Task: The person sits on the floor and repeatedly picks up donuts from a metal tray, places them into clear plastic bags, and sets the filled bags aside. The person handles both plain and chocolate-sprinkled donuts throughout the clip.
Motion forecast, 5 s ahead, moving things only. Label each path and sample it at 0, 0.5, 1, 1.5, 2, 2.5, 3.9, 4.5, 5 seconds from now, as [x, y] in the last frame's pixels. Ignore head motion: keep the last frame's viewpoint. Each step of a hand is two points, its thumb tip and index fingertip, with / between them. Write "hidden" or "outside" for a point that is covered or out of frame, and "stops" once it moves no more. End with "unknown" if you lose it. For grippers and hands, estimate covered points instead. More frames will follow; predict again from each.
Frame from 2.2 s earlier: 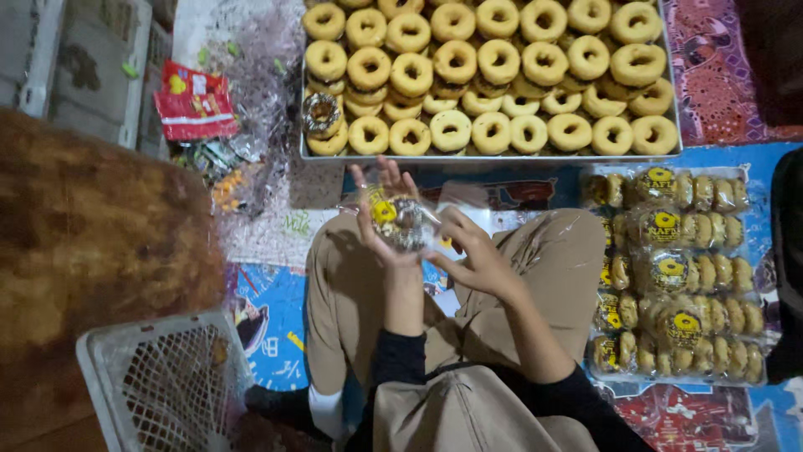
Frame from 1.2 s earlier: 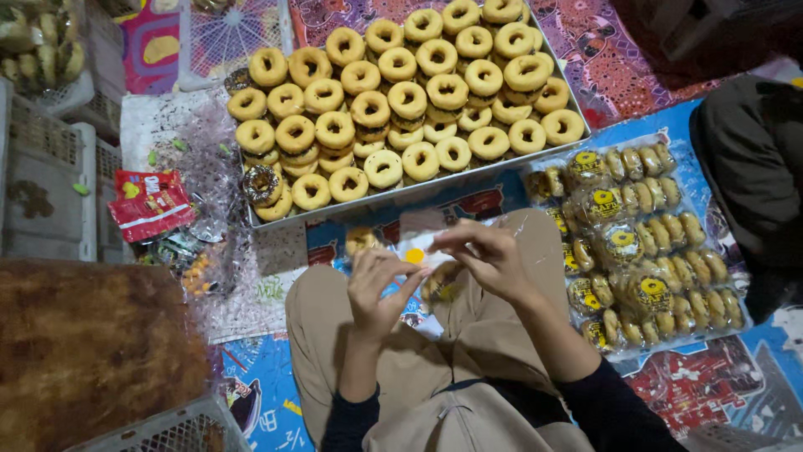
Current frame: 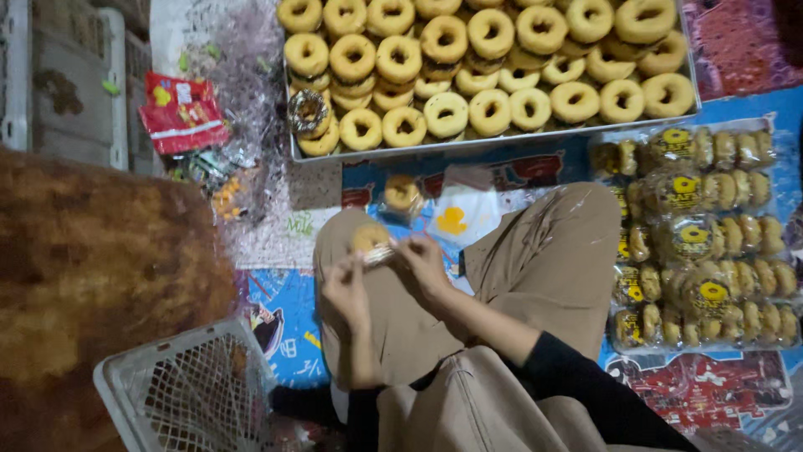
chocolate-sprinkled donut: [370, 241] [457, 228] [496, 246] [729, 303] [726, 354] [718, 342] stops
clear plastic bag with yellow logo: [373, 246] [457, 228] [496, 246] [733, 305] [730, 354] [719, 340] stops
donut in clear bag: [401, 193] [408, 196] [445, 231] hidden hidden hidden hidden hidden hidden
donut in clear bag: hidden hidden [411, 209] [411, 209] [417, 210] [405, 225] [737, 174] [741, 148] [741, 148]
left hand: [359, 256]/[357, 261] [411, 203]/[402, 194] [453, 226]/[458, 203] [590, 264]/[599, 247] [433, 228]/[423, 202] [421, 230]/[415, 218] [297, 273]/[287, 284] [285, 243]/[255, 222] [444, 203]/[436, 189]
right hand: [395, 244]/[401, 257] [458, 241]/[462, 216] [490, 261]/[501, 223] [683, 304]/[746, 304] [679, 351]/[766, 344] [770, 347]/outside [704, 186]/[778, 170] [468, 211]/[469, 201] [464, 209]/[466, 206]

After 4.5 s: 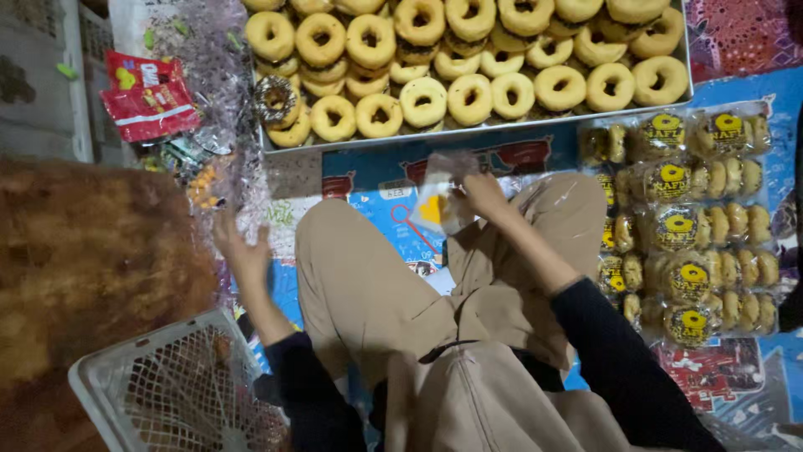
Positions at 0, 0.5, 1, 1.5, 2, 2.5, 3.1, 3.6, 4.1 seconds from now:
chocolate-sprinkled donut: [275, 98] [275, 98] [275, 98] [287, 88] [380, 207] [425, 219] [494, 256] [430, 290] [378, 236]
clear plastic bag with yellow logo: [449, 201] [437, 199] [338, 185] [279, 219] [368, 207] [426, 225] [495, 260] [433, 290] [379, 237]
left hand: [265, 231]/[234, 209] [428, 190]/[419, 174] [313, 181]/[332, 167] [251, 225]/[259, 209] [346, 207]/[348, 171] [436, 227]/[443, 183] [482, 285]/[480, 281] [409, 296]/[407, 290] [358, 235]/[355, 238]
right hand: [454, 196]/[455, 185] [449, 195]/[451, 191] [359, 240]/[342, 205] [286, 118]/[300, 79] [383, 242]/[381, 198] [477, 251]/[479, 239] [516, 280]/[507, 266] [498, 207]/[498, 197] [401, 227]/[400, 235]

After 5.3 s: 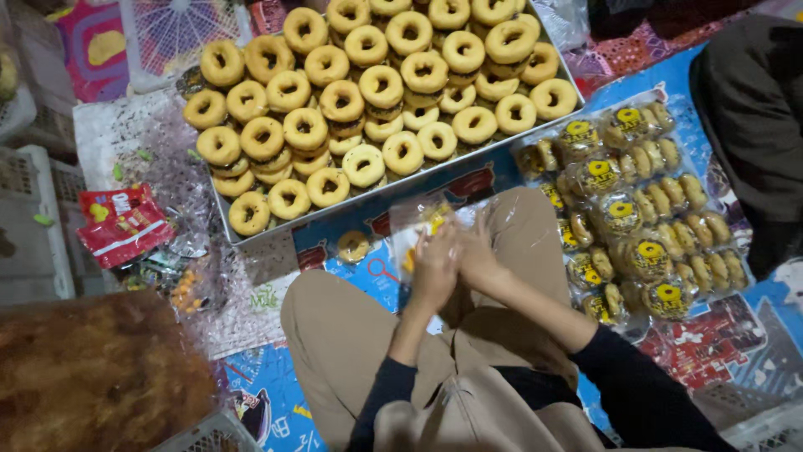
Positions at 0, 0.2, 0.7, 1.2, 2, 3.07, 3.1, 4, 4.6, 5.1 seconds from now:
chocolate-sprinkled donut: [353, 246] [353, 246] [353, 246] [353, 246] [353, 246] [353, 246] [353, 246] [356, 244] [506, 239] hidden
clear plastic bag with yellow logo: [353, 246] [353, 246] [353, 246] [353, 246] [353, 246] [353, 246] [353, 246] [356, 244] [506, 239] hidden
chocolate-sprinkled donut: [516, 113] [516, 113] [521, 99] [436, 248] [430, 252] [354, 305] [357, 298] [436, 249] [519, 253] [652, 161]
clear plastic bag with yellow logo: [434, 223] [422, 230] [377, 243] [384, 232] [422, 256] [351, 302] [353, 295] [434, 249] [522, 254] [655, 159]
left hand: [457, 249]/[454, 224] [408, 234]/[408, 218] [344, 241]/[362, 233] [352, 231]/[369, 221] [391, 251]/[383, 231] [314, 262]/[315, 261] [313, 258]/[314, 260] [365, 242]/[360, 226] [493, 184]/[530, 217] [393, 214]/[430, 220]
right hand: [446, 253]/[438, 241] [443, 277]/[437, 232] [509, 119]/[533, 91] [432, 275]/[449, 238] [430, 273]/[418, 263] [398, 252]/[383, 228] [385, 263]/[367, 239] [434, 257]/[433, 228] [520, 267]/[518, 215] [632, 177]/[671, 141]

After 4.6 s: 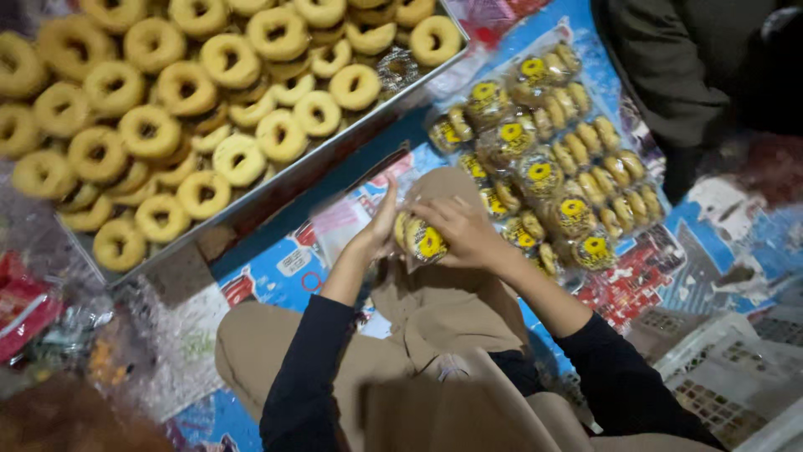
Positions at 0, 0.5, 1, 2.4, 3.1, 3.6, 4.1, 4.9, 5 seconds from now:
chocolate-sprinkled donut: [427, 240] [544, 113] [535, 108] stops
clear plastic bag with yellow logo: [428, 241] [546, 110] [535, 107] stops
chocolate-sprinkled donut: [355, 87] [355, 87] [355, 87] [323, 109] [253, 277] [360, 346] [332, 351] [277, 346] [278, 347]
clear plastic bag with yellow logo: hidden hidden [325, 253] [270, 252] [245, 285] [356, 347] [322, 349] [279, 346] [281, 349]
left hand: [385, 174]/[436, 196] [291, 228]/[337, 222] [355, 270]/[327, 253] [235, 254]/[250, 231] [252, 284]/[240, 235] [315, 287]/[321, 283] [303, 338]/[288, 333] [259, 357]/[261, 373] [270, 361]/[272, 372]
right hand: [430, 255]/[412, 203] [530, 131]/[558, 88] [323, 231]/[316, 222] [332, 132]/[334, 75] [307, 276]/[291, 265] [346, 306]/[323, 285] [329, 342]/[323, 334] [303, 328]/[309, 335] [320, 308]/[322, 317]

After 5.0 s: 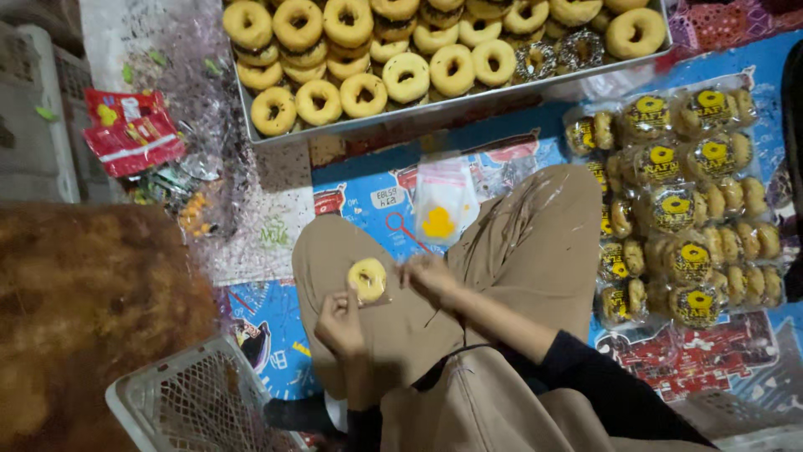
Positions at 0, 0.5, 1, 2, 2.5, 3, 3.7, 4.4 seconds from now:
chocolate-sprinkled donut: [366, 279] [392, 192] [384, 191] stops
clear plastic bag with yellow logo: [369, 281] [392, 192] [384, 191] stops
chocolate-sprinkled donut: [635, 34] [635, 34] [635, 34] [635, 34] [609, 29] [488, 223] [493, 224] [436, 208]
clear plastic bag with yellow logo: hidden hidden [471, 207] [455, 196] [385, 199] [420, 205] [417, 202] [425, 203]
left hand: [354, 288]/[350, 298] [386, 204]/[365, 185] [427, 184]/[450, 180] [431, 185]/[424, 161] [368, 201]/[375, 192] [404, 195]/[404, 182] [411, 207]/[405, 184] [429, 217]/[430, 165]
right hand: [404, 264]/[403, 273] [449, 148]/[455, 136] [489, 198]/[509, 178] [474, 257]/[458, 222] [590, 49]/[628, 27] [491, 241]/[510, 210] [491, 242]/[514, 214] [471, 227]/[475, 203]

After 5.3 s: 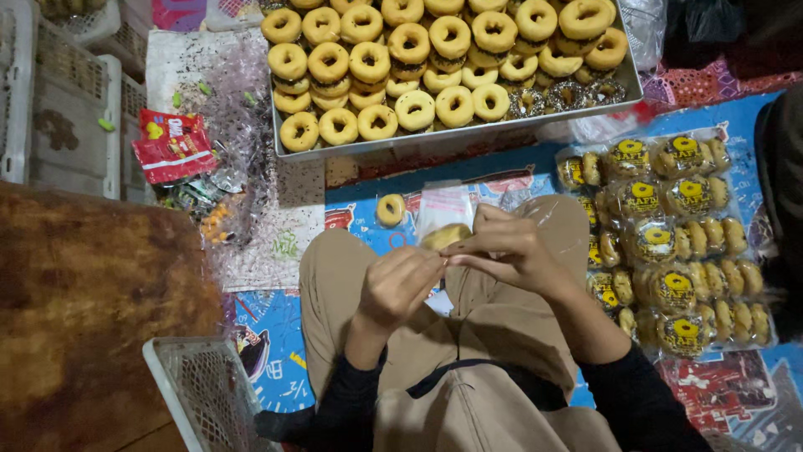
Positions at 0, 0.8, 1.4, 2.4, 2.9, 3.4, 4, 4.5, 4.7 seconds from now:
chocolate-sprinkled donut: [390, 210] [390, 210] [390, 210] [482, 270] hidden hidden hidden hidden hidden
clear plastic bag with yellow logo: [390, 210] [390, 210] [390, 210] [482, 270] hidden hidden hidden hidden hidden
chocolate-sprinkled donut: [447, 239] [363, 283] [362, 233] [497, 274] [675, 262] [728, 247] [716, 249] [690, 224] [690, 224]
clear plastic bag with yellow logo: [445, 241] [364, 279] [362, 237] [495, 276] [676, 263] [727, 248] [720, 248] [691, 223] [691, 223]
left hand: [444, 271]/[439, 261] [338, 241]/[337, 241] [350, 244]/[342, 246] [466, 276]/[467, 215] [529, 248]/[527, 225] [407, 240]/[422, 237] [375, 253]/[390, 249] [425, 260]/[424, 246] [441, 263]/[437, 245]
right hand: [456, 267]/[450, 247] [399, 268]/[384, 249] [422, 227]/[429, 224] [490, 294]/[481, 259] [692, 255]/[691, 251] [729, 241]/[763, 249] [686, 267]/[735, 239] [513, 226]/[507, 208] [442, 232]/[444, 219]

